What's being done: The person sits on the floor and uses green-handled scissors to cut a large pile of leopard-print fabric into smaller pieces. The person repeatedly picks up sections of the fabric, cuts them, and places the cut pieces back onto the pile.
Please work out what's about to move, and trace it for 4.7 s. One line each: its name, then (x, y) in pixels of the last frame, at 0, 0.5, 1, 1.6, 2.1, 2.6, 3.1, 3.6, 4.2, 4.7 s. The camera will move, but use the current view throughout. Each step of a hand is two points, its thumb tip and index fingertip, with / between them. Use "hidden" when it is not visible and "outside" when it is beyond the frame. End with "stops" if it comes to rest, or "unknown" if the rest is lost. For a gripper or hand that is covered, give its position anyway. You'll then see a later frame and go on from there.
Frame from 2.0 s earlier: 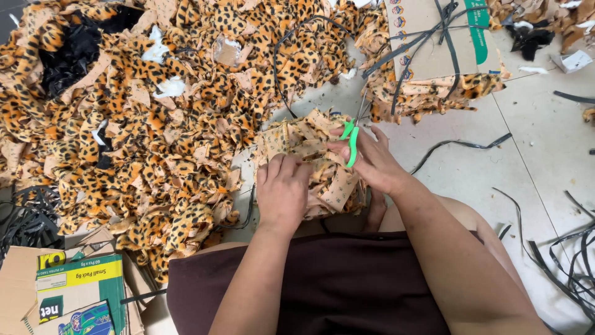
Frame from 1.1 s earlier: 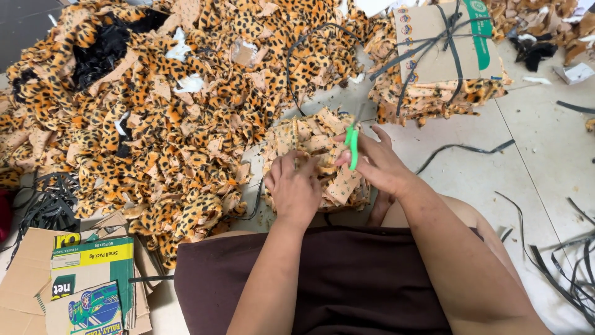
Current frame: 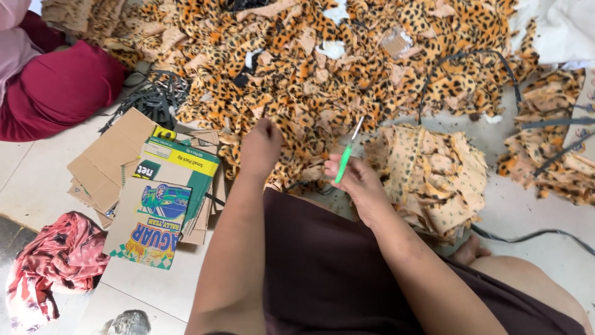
green-handled scissors: (349, 149) (331, 140) (427, 101) (527, 117) (495, 113) (463, 123) (473, 119) (463, 136) (500, 126) (443, 171)
leopard-print fabric scrap: hidden (293, 149) (337, 174) (465, 165) (462, 172) (442, 176) (435, 168) (437, 167) (441, 164) hidden
left hand: (280, 130)/(278, 134) (293, 132)/(287, 140) (330, 159)/(332, 176) (471, 153)/(467, 133) (441, 193)/(426, 196) (437, 209)/(423, 214) (410, 196)/(422, 188) (424, 210)/(427, 199) (404, 191)/(418, 173) (424, 187)/(432, 161)
right hand: (329, 168)/(332, 157) (317, 157)/(308, 157) (409, 109)/(389, 115) (491, 144)/(488, 108) (490, 140)/(501, 106) (461, 139)/(458, 119) (467, 144)/(473, 131) (462, 159)/(485, 138) (477, 135)/(473, 129) (420, 181)/(440, 166)

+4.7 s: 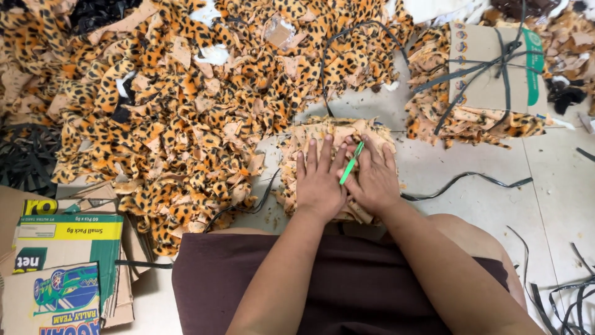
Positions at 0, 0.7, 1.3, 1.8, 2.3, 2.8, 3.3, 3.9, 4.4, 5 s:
green-handled scissors: (356, 154) (366, 144) (220, 130) (179, 103) (200, 120) (212, 113) (218, 75) (250, 56) (359, 77) (473, 138)
leopard-print fabric scrap: hidden hidden hidden hidden hidden (181, 155) (202, 107) (240, 119) (304, 138) (386, 179)
left hand: (344, 176)/(344, 147) (304, 159)/(295, 141) (205, 139)/(203, 136) (145, 181)/(122, 185) (174, 167)/(159, 165) (188, 153)/(179, 149) (220, 132)/(226, 115) (219, 125)/(226, 123) (278, 137)/(295, 115) (349, 191)/(350, 187)
right hand: (338, 171)/(353, 149) (345, 161)/(353, 129) (200, 141)/(212, 138) (167, 121)/(174, 120) (185, 139)/(193, 138) (195, 130)/(205, 129) (205, 94)/(208, 94) (243, 70)/(237, 83) (346, 103)/(331, 103) (454, 146)/(424, 143)

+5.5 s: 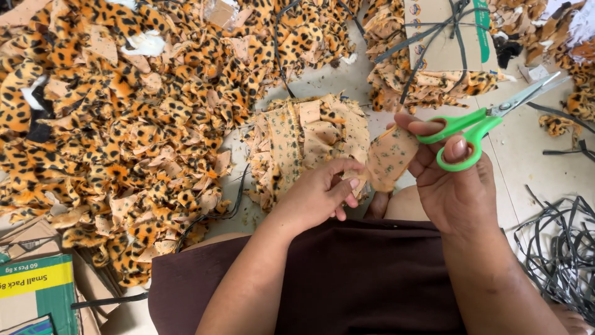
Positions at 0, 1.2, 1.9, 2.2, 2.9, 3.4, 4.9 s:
green-handled scissors: (483, 119) (366, 70) (383, 89) (379, 98) (350, 122) (148, 192) (182, 175)
leopard-print fabric scrap: (389, 156) (354, 139) (350, 145) stops
left hand: (357, 179)/(364, 171) (358, 173)/(357, 178) (328, 153)/(313, 118) (358, 180)/(333, 127) (321, 154)/(295, 112) (109, 235)/(93, 217) (141, 224)/(140, 229)
right hand: (455, 142)/(417, 128) (345, 87)/(335, 89) (365, 103)/(354, 106) (358, 112)/(356, 99) (330, 135)/(329, 112) (134, 226)/(135, 207) (161, 191)/(173, 191)

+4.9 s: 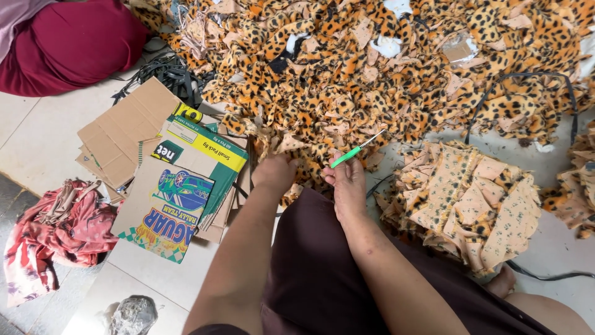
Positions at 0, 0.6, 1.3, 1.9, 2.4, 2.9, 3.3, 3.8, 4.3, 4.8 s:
green-handled scissors: (354, 152) (352, 152) (306, 160) (304, 158) (299, 161) (294, 165) (295, 165) (334, 150) (462, 149) (587, 172)
leopard-print fabric scrap: (271, 144) (271, 110) (264, 110) (287, 133) (265, 124) (269, 125) (272, 127) (263, 104) (420, 167) (514, 179)
left hand: (298, 165)/(289, 168) (261, 107)/(263, 99) (246, 110)/(244, 104) (296, 140)/(291, 137) (284, 134)/(274, 138) (283, 136)/(279, 125) (281, 144)/(275, 131) (265, 112)/(272, 118) (409, 166)/(414, 170) (470, 179)/(467, 180)
right hand: (336, 153)/(336, 159) (333, 157)/(334, 161) (316, 163)/(279, 184) (298, 168)/(285, 180) (292, 176)/(282, 188) (290, 186)/(288, 197) (288, 182)/(295, 196) (317, 159)/(308, 159) (434, 166)/(414, 153) (555, 180)/(538, 170)

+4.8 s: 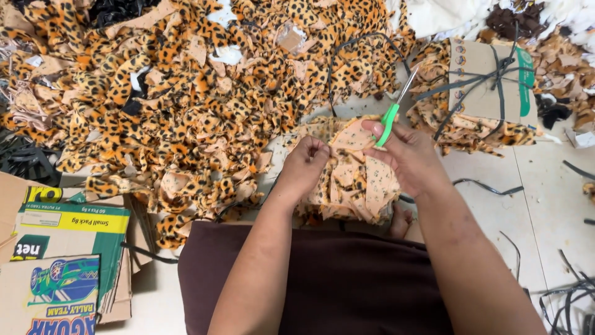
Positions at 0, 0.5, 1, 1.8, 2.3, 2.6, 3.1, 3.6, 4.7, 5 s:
green-handled scissors: (393, 112) (394, 115) (363, 141) (374, 146) (267, 176) (269, 151) (231, 189) (217, 156) (160, 202) (171, 191)
leopard-print fabric scrap: hidden hidden hidden hidden (181, 164) (147, 151) (177, 179) (183, 199) (154, 187) (142, 188)
left hand: (327, 150)/(328, 152) (326, 127)/(327, 130) (351, 161)/(352, 133) (312, 164)/(326, 138) (171, 169)/(170, 171) (121, 134)/(124, 127) (163, 156)/(171, 149) (174, 185)/(188, 183) (139, 183)/(147, 174) (135, 181)/(150, 183)
right hand: (373, 127)/(368, 123) (372, 123)/(370, 131) (344, 158)/(353, 127) (361, 162)/(366, 148) (262, 200)/(255, 174) (257, 176)/(253, 165) (227, 218)/(227, 214) (219, 159)/(201, 178) (147, 210)/(173, 229) (168, 205)/(183, 219)

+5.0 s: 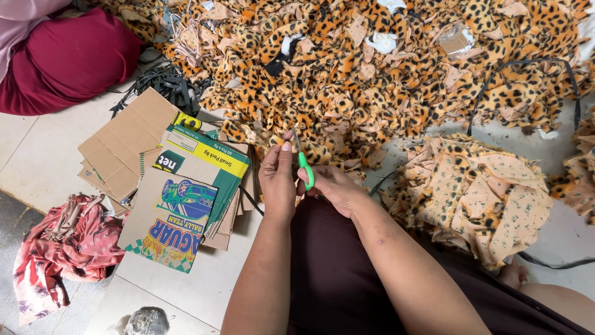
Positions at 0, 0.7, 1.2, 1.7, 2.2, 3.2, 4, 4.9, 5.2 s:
green-handled scissors: (301, 159) (437, 102) outside outside (566, 225) (542, 189) (560, 197) (556, 208) (528, 208)
leopard-print fabric scrap: (286, 149) (401, 134) (560, 169) (590, 190) (515, 207) (490, 191) (500, 187) (504, 185) (505, 182)
left hand: (284, 141)/(294, 147) (367, 108)/(384, 90) (539, 174)/(568, 140) (549, 211)/(535, 167) (462, 191)/(478, 166) (441, 181)/(435, 177) (439, 191)/(431, 181) (466, 203)/(463, 191) (471, 211)/(469, 180)
right hand: (297, 171)/(300, 188) (436, 132)/(409, 141) outside/(543, 197) outside (567, 249)/(562, 254) (531, 212)/(558, 193) (553, 215)/(571, 203) (534, 211)/(533, 201) (510, 218)/(497, 211)

